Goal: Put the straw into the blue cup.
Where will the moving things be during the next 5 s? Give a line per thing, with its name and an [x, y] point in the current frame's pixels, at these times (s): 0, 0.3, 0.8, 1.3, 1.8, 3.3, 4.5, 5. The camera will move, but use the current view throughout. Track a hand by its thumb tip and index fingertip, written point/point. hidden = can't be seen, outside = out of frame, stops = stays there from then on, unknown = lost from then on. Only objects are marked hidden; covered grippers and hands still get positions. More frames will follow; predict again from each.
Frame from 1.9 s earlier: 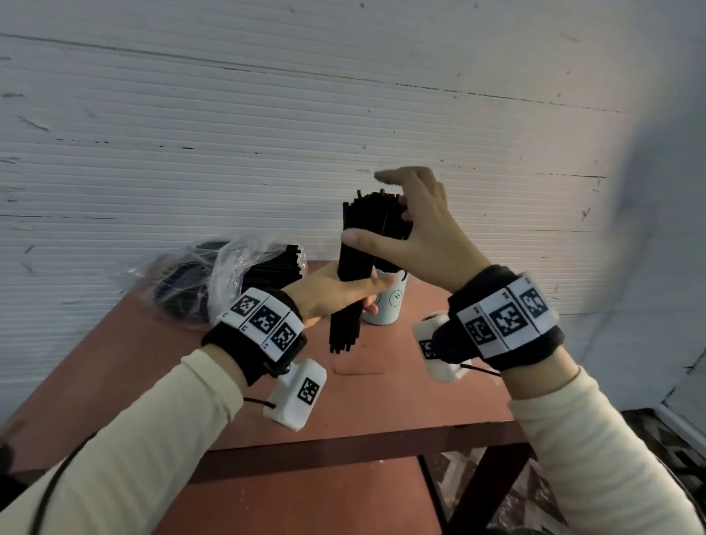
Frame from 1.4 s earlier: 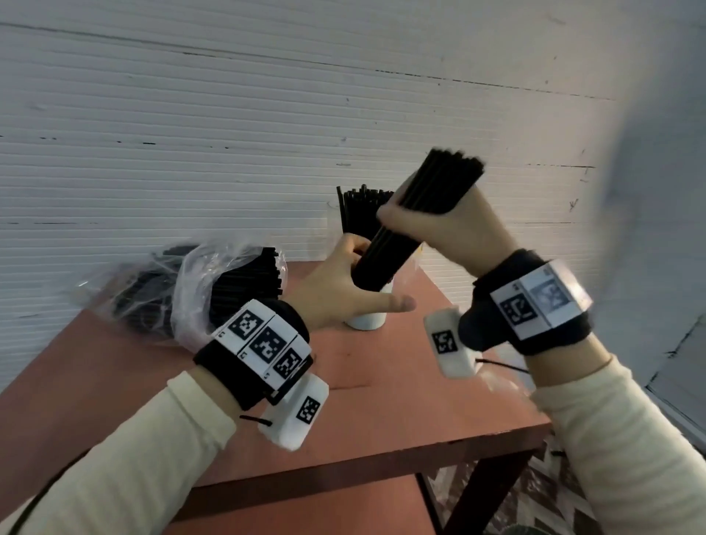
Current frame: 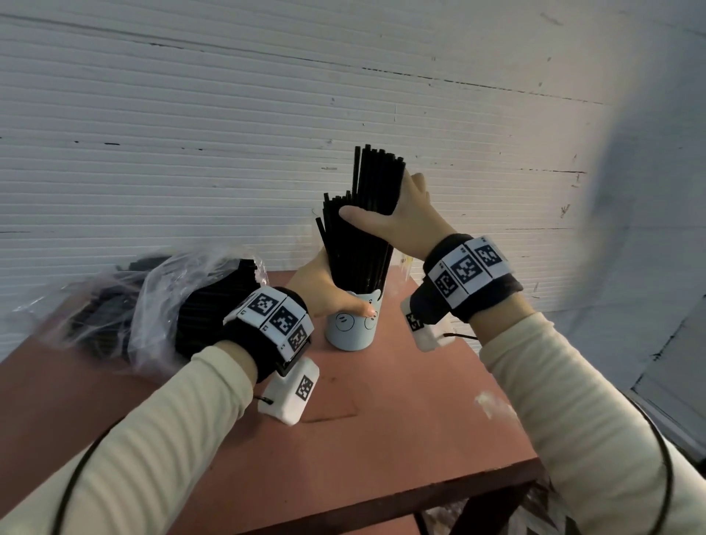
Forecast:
bundle of black straws: [373, 221] [364, 218] [351, 230] [356, 229] [350, 248] [343, 252] [339, 255] [347, 250]
left hand: [374, 311]/[353, 252] [374, 310]/[351, 252] [378, 314]/[352, 257] [357, 312]/[347, 268] [366, 314]/[344, 266] [358, 319]/[330, 269] [366, 322]/[333, 271] [315, 260]/[292, 215]
right hand: [339, 210]/[366, 190] [352, 198]/[397, 135] [361, 226]/[354, 203] [350, 178]/[349, 126] [353, 220]/[351, 197] [346, 214]/[338, 185] [333, 230]/[329, 200] [343, 252]/[405, 185]

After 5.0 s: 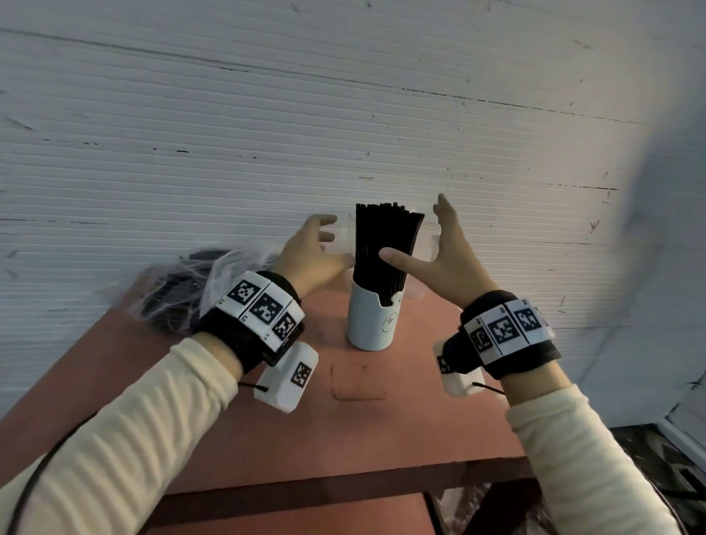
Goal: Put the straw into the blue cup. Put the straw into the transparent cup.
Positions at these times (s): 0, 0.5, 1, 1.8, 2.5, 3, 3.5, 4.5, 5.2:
light blue bear cup: [374, 317] [353, 308] [310, 270] stops
transparent plastic cup: hidden hidden [368, 238] [362, 249] [364, 258] [357, 297] [307, 307] stops
plastic bag of black straws: [201, 289] [201, 289] [222, 299] [234, 302] [230, 302] [209, 313] [189, 307] [193, 306] [195, 297]
bundle of black straws: [385, 249] [360, 241] [324, 216] stops
bundle of black straws: hidden hidden hidden hidden hidden hidden hidden [229, 279] [310, 277]
left hand: [355, 258]/[336, 217] [253, 267]/[259, 232] [243, 282]/[250, 248] [251, 290]/[262, 256] [259, 284]/[263, 248] [204, 305]/[242, 264] [192, 279]/[213, 248] [202, 274]/[213, 240] [297, 295]/[298, 284]
right hand: [383, 250]/[439, 195] [351, 302]/[369, 277] [314, 265]/[337, 256] [349, 241]/[398, 230] [366, 249]/[408, 234] [362, 278]/[407, 251] [227, 288]/[229, 289] [243, 291]/[219, 282] [311, 294]/[287, 271]

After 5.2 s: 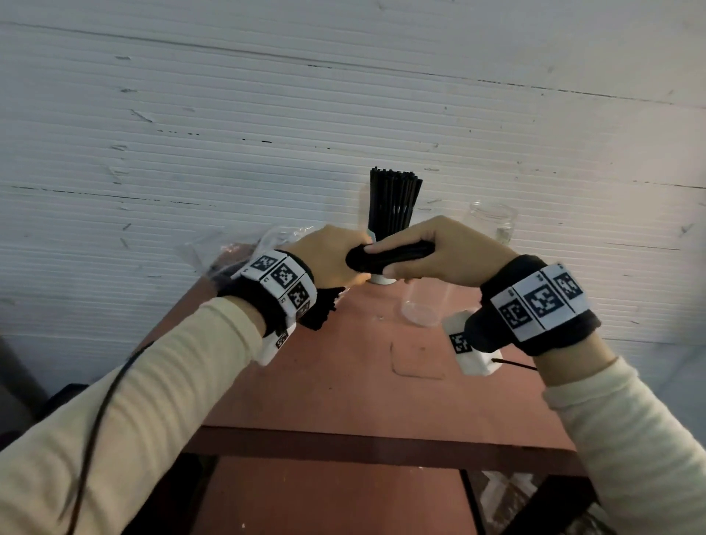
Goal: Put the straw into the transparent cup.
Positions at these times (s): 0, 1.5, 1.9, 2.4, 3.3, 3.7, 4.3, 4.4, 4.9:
transparent plastic cup: [426, 291] [426, 291] [447, 271] [436, 279] [427, 276] stops
plastic bag of black straws: [260, 263] [260, 263] [260, 263] [260, 263] [260, 263] [277, 286] [269, 276] stops
bundle of black straws: [386, 256] [467, 248] [519, 158] [439, 238] [433, 248] stops
left hand: [366, 275]/[368, 265] [470, 302]/[455, 277] [464, 264]/[411, 206] [451, 267]/[419, 222] [340, 226]/[355, 200] [283, 273]/[301, 248] [272, 244]/[284, 218] [273, 247]/[284, 220] [277, 247]/[284, 221]
right hand: [385, 272]/[364, 250] [437, 235]/[446, 239] [495, 152]/[506, 158] [417, 231]/[444, 234] [374, 205]/[370, 211] [314, 309]/[312, 277] [280, 282]/[279, 261] [283, 285]/[274, 264] [294, 274]/[277, 260]

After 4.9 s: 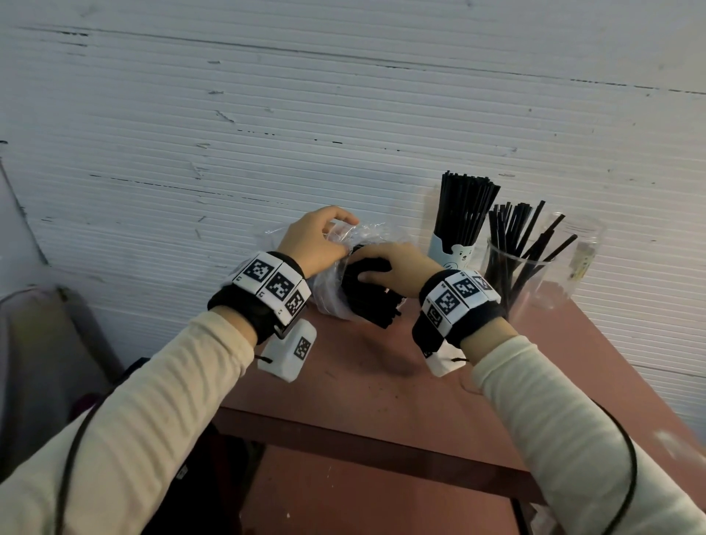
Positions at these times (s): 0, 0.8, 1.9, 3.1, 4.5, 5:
bundle of black straws: [370, 267] [390, 256] [500, 260] [506, 304] [620, 178] [532, 262]
left hand: [349, 248]/[357, 222] [353, 254]/[360, 224] [518, 271]/[504, 273] [513, 326]/[498, 341] [551, 281]/[506, 233] [541, 279]/[508, 231]
right hand: [362, 276]/[346, 261] [384, 266]/[370, 255] [519, 174]/[541, 139] [486, 250]/[489, 215] [562, 176]/[589, 181] [530, 199]/[539, 186]

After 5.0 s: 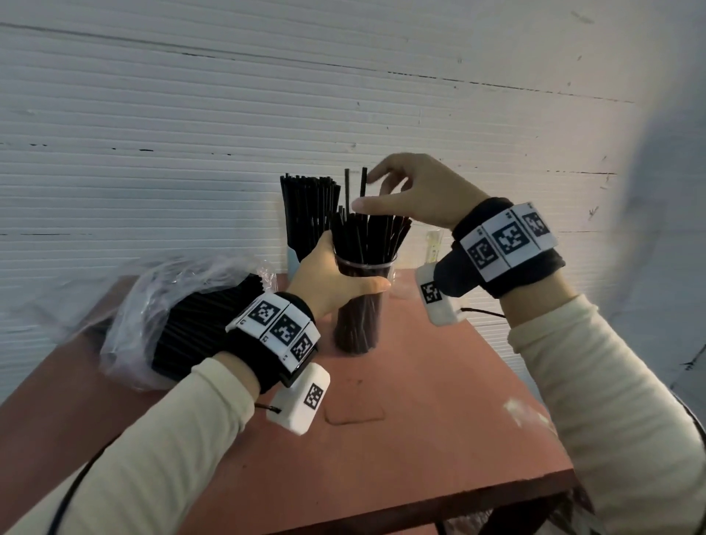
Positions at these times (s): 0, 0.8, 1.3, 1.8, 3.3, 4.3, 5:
transparent plastic cup: [361, 307] [350, 322] stops
plastic bag of black straws: [176, 320] [176, 320] [168, 333] [155, 334] [149, 336] stops
bundle of black straws: hidden hidden hidden [183, 325] [324, 277] [311, 317] [334, 314]
left hand: [387, 280]/[353, 233] [307, 271]/[292, 223] [172, 301]/[184, 270] [133, 300]/[148, 272] [312, 309]/[301, 289] [359, 328]/[349, 328] [369, 359]/[365, 375]
right hand: [354, 201]/[366, 183] [324, 218]/[317, 217] [241, 353]/[233, 334] [160, 353]/[173, 334] [316, 321]/[276, 291] [289, 253]/[284, 217] [293, 337]/[295, 305]

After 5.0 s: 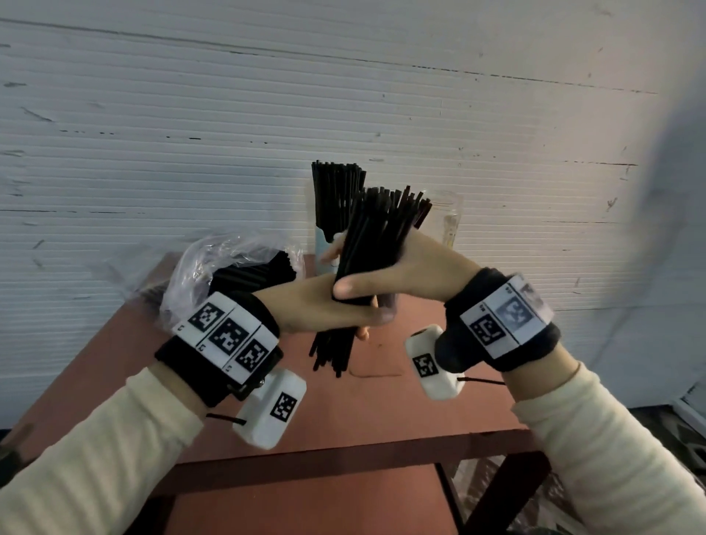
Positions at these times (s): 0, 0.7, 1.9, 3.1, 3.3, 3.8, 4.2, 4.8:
transparent plastic cup: [384, 296] [382, 277] [382, 277] [372, 265] stops
plastic bag of black straws: [221, 280] [221, 280] [221, 280] [221, 280] [221, 280] [190, 299] [180, 288] [193, 294]
bundle of black straws: [362, 276] [452, 147] [383, 245] [381, 231] stops
bundle of black straws: hidden hidden hidden hidden hidden [231, 295] [225, 287] [266, 272]
left hand: [391, 311]/[388, 322] [407, 260]/[362, 203] [399, 259]/[372, 218] [251, 223]/[267, 200] [216, 237]/[216, 214] [210, 280]/[222, 253] [191, 259]/[196, 231] [205, 269]/[206, 231]
right hand: [331, 285]/[331, 264] [437, 115]/[444, 119] [386, 183]/[379, 160] [292, 230]/[292, 222] [242, 293]/[247, 284] [224, 314]/[211, 286] [221, 300]/[201, 289] [274, 291]/[245, 276]

